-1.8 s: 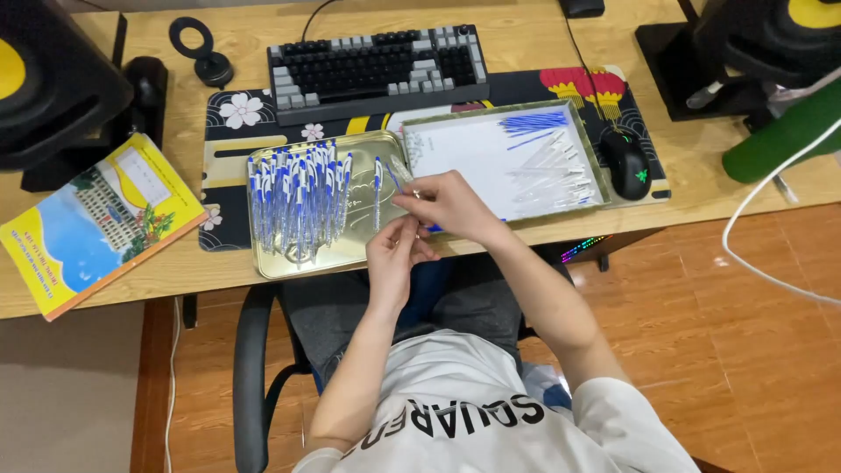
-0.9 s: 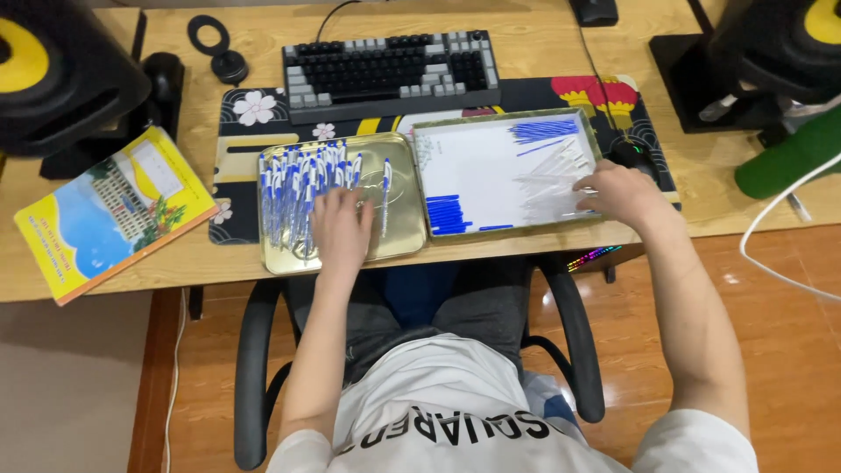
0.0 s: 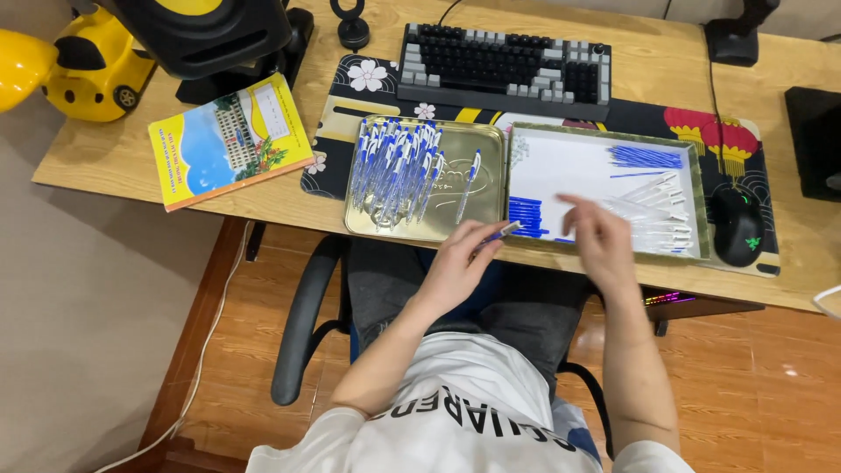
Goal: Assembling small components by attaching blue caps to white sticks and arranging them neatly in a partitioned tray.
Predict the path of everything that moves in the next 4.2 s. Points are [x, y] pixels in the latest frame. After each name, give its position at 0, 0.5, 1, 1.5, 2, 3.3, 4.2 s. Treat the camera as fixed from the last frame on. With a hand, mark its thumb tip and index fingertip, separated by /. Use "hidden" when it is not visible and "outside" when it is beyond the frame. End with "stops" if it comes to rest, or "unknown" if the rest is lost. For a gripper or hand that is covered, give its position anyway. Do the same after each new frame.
clear pen with white clip: [497, 234] [471, 225] [468, 221] [453, 233] [496, 219] [514, 202] [519, 231]
left hand: [497, 244]/[507, 220] [469, 235]/[475, 227] [468, 233]/[472, 220] [449, 223]/[452, 218] [499, 220]/[493, 208] [500, 199]/[504, 188] [524, 233]/[535, 222]
right hand: [579, 211]/[567, 236] [744, 189]/[739, 188] [741, 203]/[746, 192] [747, 203]/[753, 193] [630, 225]/[625, 208] [510, 215]/[507, 211] [537, 218]/[539, 221]

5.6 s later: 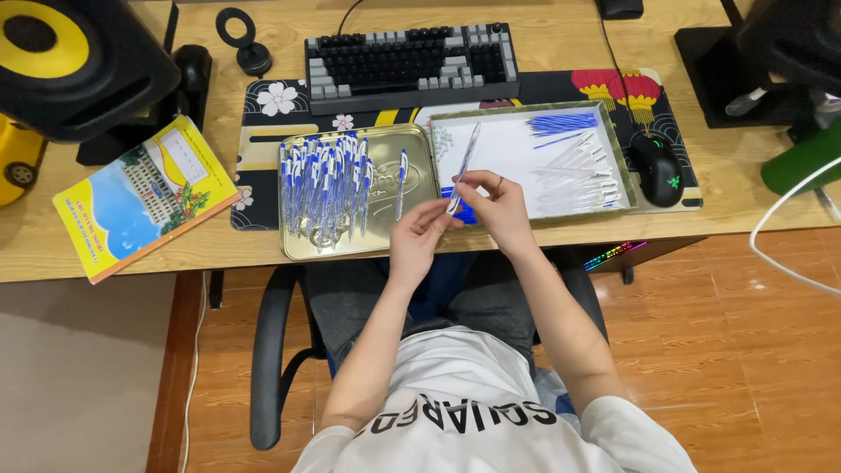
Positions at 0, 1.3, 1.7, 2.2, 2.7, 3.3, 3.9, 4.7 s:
clear pen with white clip: [464, 168] [469, 109] [459, 136] [544, 123] [582, 139] [594, 174] hidden hidden
clear pen with white clip: [401, 183] [401, 183] [401, 183] [401, 183] [401, 183] [406, 172] [404, 199] [413, 201]
thin blue ink refill: hidden [419, 180] [403, 181] [524, 123] hidden hidden hidden hidden
left hand: [448, 216]/[449, 197] [418, 212]/[416, 200] [411, 206]/[412, 192] [405, 213]/[411, 200] [383, 198]/[386, 182] [394, 193]/[403, 164] [401, 204]/[408, 191] [407, 206]/[396, 190]
right hand: [457, 187]/[458, 178] [452, 139]/[458, 149] [424, 153]/[428, 155] [542, 133]/[537, 126] [600, 147]/[592, 137] [607, 182]/[602, 168] [475, 194]/[449, 209] [434, 213]/[418, 205]

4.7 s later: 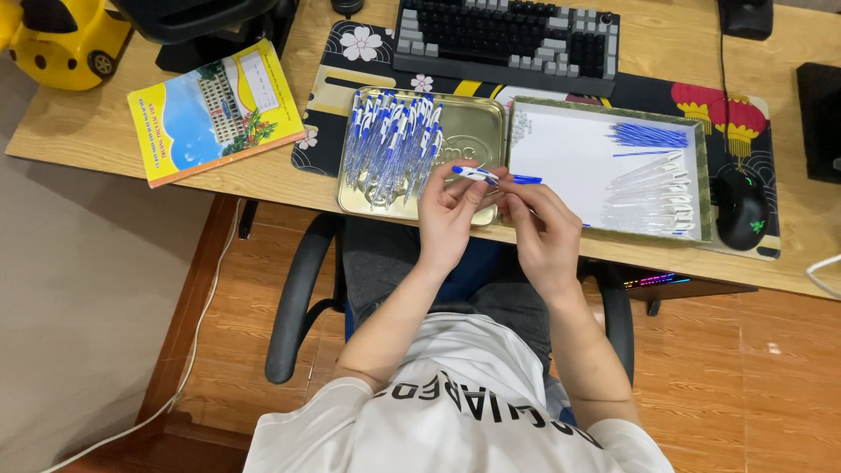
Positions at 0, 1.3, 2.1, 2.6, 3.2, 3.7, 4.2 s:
clear pen with white clip: [494, 177] [514, 203] [539, 240] [623, 364] [493, 333] [454, 324] [488, 236]
left hand: [485, 181]/[477, 162] [521, 206]/[519, 193] [570, 342]/[613, 289] [700, 336]/[608, 384] [588, 392]/[622, 370] [494, 396]/[434, 431] [459, 194]/[475, 188]
right hand: [514, 195]/[501, 183] [533, 194]/[527, 187] [512, 205]/[516, 192] [511, 198]/[514, 188] [585, 256]/[571, 251] [794, 410]/[738, 394] [484, 249]/[493, 219]

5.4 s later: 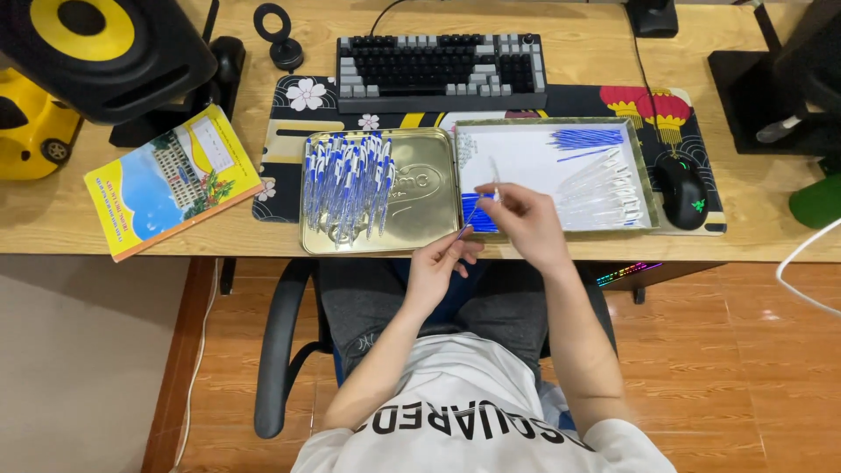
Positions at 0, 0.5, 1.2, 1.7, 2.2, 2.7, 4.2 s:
black computer mouse: [682, 192] [682, 192] [682, 192] [682, 192] [682, 192] [676, 171] [673, 177]
clear pen with white clip: [495, 184] [492, 135] [462, 196] [596, 138] [594, 173] hidden hidden
thin blue ink refill: [470, 221] [457, 205] [441, 209] [583, 133] hidden hidden hidden
left hand: [461, 240]/[470, 226] [454, 237]/[466, 226] [465, 231]/[481, 224] [387, 202]/[392, 183] [388, 184]/[373, 175] [379, 182]/[372, 172] [391, 230]/[382, 192]
right hand: [481, 202]/[481, 190] [474, 147]/[482, 162] [451, 220]/[448, 212] [594, 142]/[595, 139] [601, 178]/[604, 164] [686, 154]/[681, 151] [692, 163]/[685, 152]

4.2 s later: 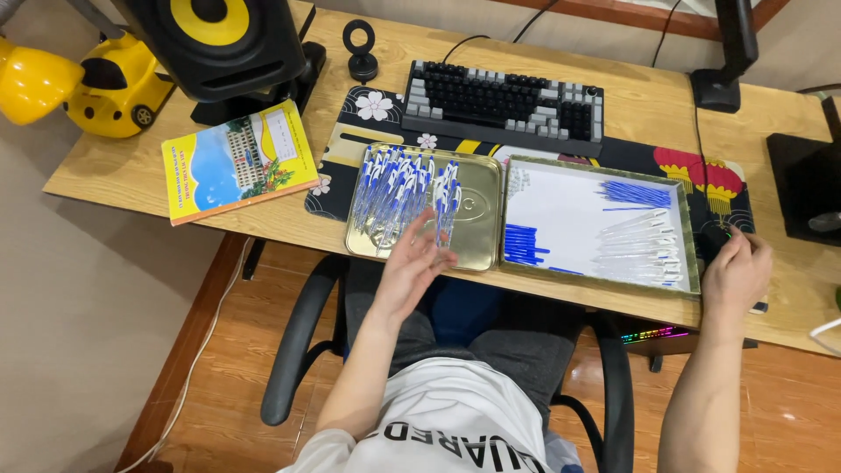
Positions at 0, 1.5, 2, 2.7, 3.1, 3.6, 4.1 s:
clear pen with white clip: [439, 217] [515, 286] [510, 283] [491, 276] [504, 293] [456, 279] [461, 280]
blue pen cap: hidden [486, 266] [484, 273] [497, 267] [516, 290] [559, 234] [519, 250]
left hand: [438, 248]/[434, 210] [504, 281]/[504, 267] [500, 284]/[505, 266] [495, 281]/[497, 264] [510, 294]/[519, 293] [474, 272]/[482, 278] [443, 249]/[458, 251]
right hand: [739, 239]/[733, 227] [529, 296]/[528, 283] [521, 287]/[513, 279] [545, 283]/[524, 264] [511, 293]/[511, 285] [556, 239]/[558, 233] [521, 258]/[514, 251]

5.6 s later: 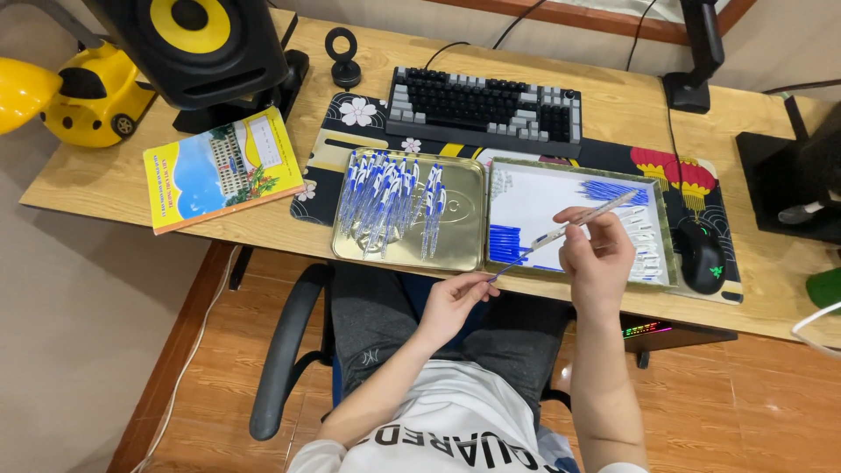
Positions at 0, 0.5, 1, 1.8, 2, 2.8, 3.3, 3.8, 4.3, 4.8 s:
black computer mouse: [699, 255] [699, 255] [699, 255] [699, 255] [699, 255] [699, 255] [699, 255] [702, 248] [705, 242] [707, 237]
clear pen with white clip: [581, 219] [543, 223] [544, 165] [529, 163] [527, 155] [613, 182] [617, 177] [622, 226] hidden hidden
clear pen with white clip: hidden hidden hidden hidden hidden hidden hidden hidden [431, 191] [411, 219]
thin blue ink refill: [507, 267] [497, 258] [490, 252] [479, 242] [465, 236] [598, 188] hidden hidden hidden hidden
left hand: [487, 285]/[495, 276] [480, 279]/[488, 270] [477, 273]/[484, 265] [469, 268]/[478, 262] [462, 264]/[472, 258] [408, 228]/[416, 220] [426, 230]/[436, 224] [455, 218]/[449, 211] [434, 211]/[434, 184] [413, 233]/[419, 218]
right hand: [568, 226]/[574, 221] [514, 244]/[510, 233] [532, 186]/[537, 193] [514, 182]/[526, 186] [513, 177]/[514, 179] [619, 193]/[619, 191] [616, 189]/[624, 183] [637, 239]/[632, 230] [659, 209]/[652, 197] [722, 216]/[716, 206]

